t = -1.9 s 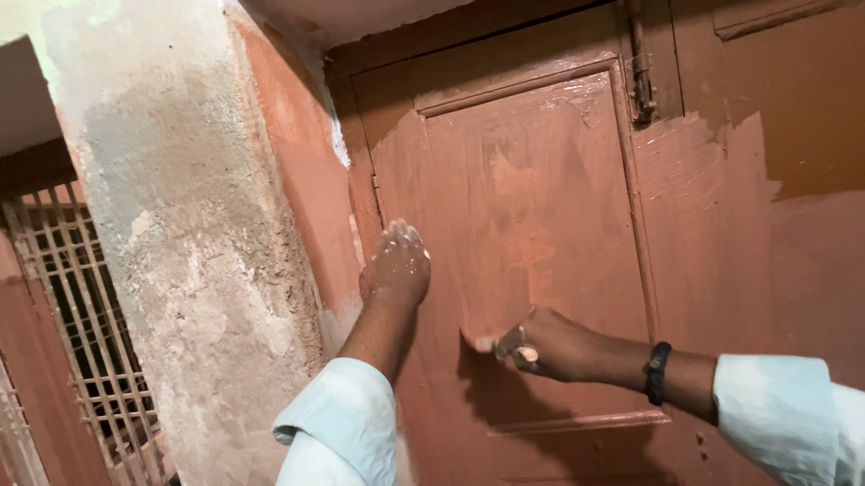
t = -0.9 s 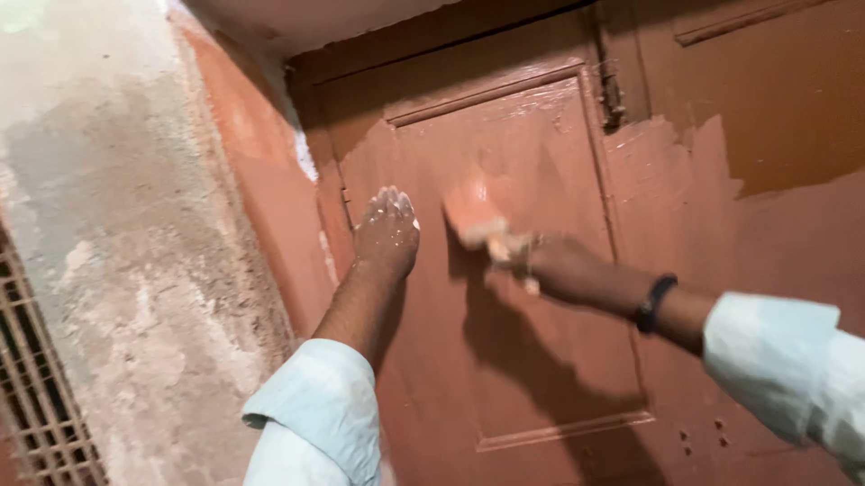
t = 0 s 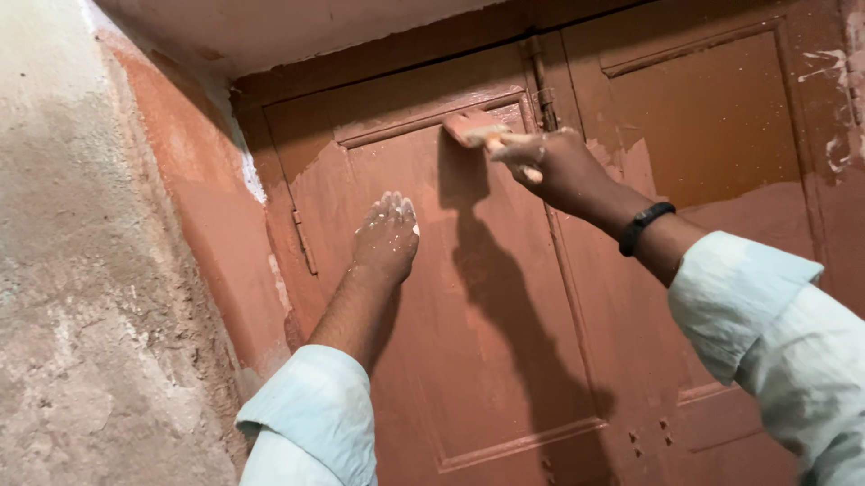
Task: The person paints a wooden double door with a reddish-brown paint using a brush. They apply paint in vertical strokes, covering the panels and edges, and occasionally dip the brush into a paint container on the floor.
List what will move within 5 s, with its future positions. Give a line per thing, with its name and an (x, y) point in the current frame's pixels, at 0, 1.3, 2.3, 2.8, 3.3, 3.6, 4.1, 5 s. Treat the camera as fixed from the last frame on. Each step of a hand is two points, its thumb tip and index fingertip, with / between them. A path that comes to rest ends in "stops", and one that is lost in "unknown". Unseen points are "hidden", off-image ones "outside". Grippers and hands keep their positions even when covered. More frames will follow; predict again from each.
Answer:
paintbrush with wooden handle: (487, 136) (599, 298) (582, 219) (608, 279) (619, 116) (582, 167) (602, 355) (596, 236)
left hand: (401, 233)/(404, 199) (451, 259)/(457, 221) (462, 254)/(472, 217) (487, 267)/(497, 232) (504, 269)/(503, 223) (515, 287)/(492, 220) (468, 274)/(473, 234) (489, 269)/(497, 229)
right hand: (513, 169)/(494, 161) (639, 310)/(609, 298) (612, 255)/(591, 245) (652, 291)/(636, 274) (649, 132)/(641, 114) (605, 206)/(586, 199) (641, 386)/(630, 387) (627, 279)/(614, 276)

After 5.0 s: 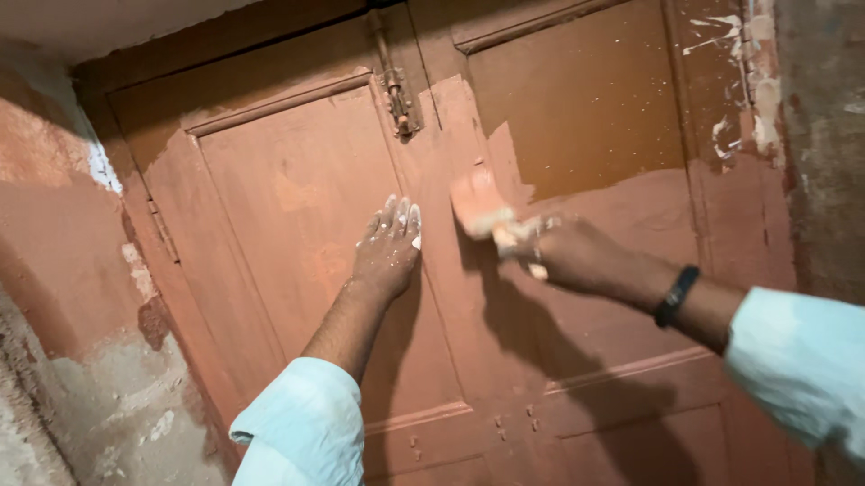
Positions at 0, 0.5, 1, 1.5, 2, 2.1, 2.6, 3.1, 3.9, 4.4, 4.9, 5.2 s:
paintbrush with wooden handle: (489, 220) (548, 254) (521, 146) (561, 350) (571, 339) (573, 317) (576, 376) outside (718, 444) (627, 430) (603, 418) (546, 477)
left hand: (403, 249)/(412, 208) (432, 256)/(447, 213) (446, 259)/(458, 216) (458, 281)/(471, 239) (494, 364)/(506, 296) (494, 376)/(506, 305) (520, 432)/(507, 360) outside/(515, 458) outside/(540, 458) outside/(523, 441) outside/(509, 443) outside/(487, 447)
right hand: (515, 265)/(506, 262) (572, 265)/(557, 263) (540, 187)/(528, 186) (582, 379)/(572, 381) (582, 357)/(586, 371) (602, 356)/(577, 341) (634, 459)/(599, 430) outside outside outside/(665, 483) outside/(608, 471) outside

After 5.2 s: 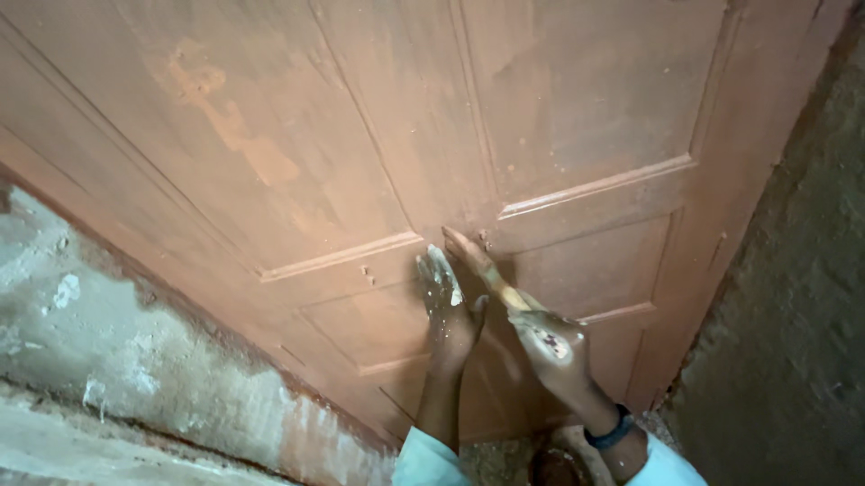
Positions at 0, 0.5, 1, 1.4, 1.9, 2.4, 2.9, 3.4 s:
paintbrush with wooden handle: (495, 281) (669, 209) (682, 222) (521, 290) (744, 242) (562, 285) (578, 282) (640, 269)
right hand: (526, 332)/(519, 316) (682, 260)/(683, 250) (724, 277)/(679, 260) (565, 331)/(552, 317) (732, 285)/(732, 274) (570, 312)/(565, 304) (589, 315)/(584, 305) (629, 307)/(631, 293)

